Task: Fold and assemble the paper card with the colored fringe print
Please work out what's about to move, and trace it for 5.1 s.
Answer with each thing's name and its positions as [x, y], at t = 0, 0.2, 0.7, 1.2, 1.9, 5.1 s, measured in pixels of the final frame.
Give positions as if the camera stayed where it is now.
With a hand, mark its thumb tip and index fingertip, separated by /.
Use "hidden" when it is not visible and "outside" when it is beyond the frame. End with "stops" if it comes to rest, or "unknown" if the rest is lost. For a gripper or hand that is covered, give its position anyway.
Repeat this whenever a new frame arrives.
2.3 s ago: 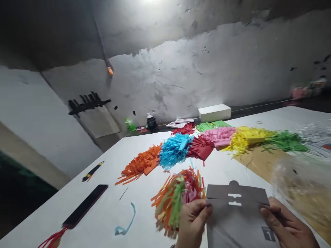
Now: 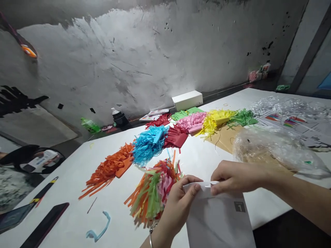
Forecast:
paper card box with colored fringe print: [218, 219] [220, 221] [221, 220] [225, 218] [205, 175] [205, 175]
left hand: [200, 182]/[202, 185] [200, 186]/[202, 190] [206, 191]/[204, 192] [211, 191]/[207, 191] [201, 173]/[207, 165] [201, 157]/[201, 157]
right hand: [210, 194]/[230, 188] [219, 189]/[237, 197] [223, 196]/[231, 200] [224, 196]/[237, 198] [232, 174]/[227, 165] [244, 161]/[246, 165]

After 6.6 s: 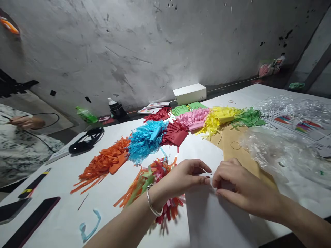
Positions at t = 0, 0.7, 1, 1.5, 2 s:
paper card box with colored fringe print: [217, 217] [220, 221] [219, 222] [225, 195] outside
left hand: [217, 182]/[212, 176] [224, 189]/[218, 182] [223, 189]/[219, 182] [150, 164]/[150, 157] unknown
right hand: [220, 189]/[217, 192] [211, 190]/[216, 188] [215, 199]/[207, 178] unknown

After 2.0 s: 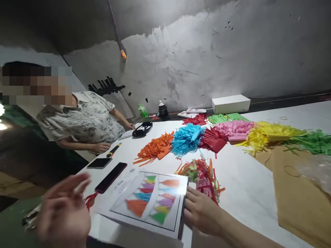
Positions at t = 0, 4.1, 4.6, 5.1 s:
paper card box with colored fringe print: [147, 201] [253, 220] [233, 240] hidden
left hand: [73, 187]/[83, 175] [247, 231]/[234, 198] unknown
right hand: [181, 212]/[179, 213] [272, 243]/[290, 222] outside/[267, 225] unknown

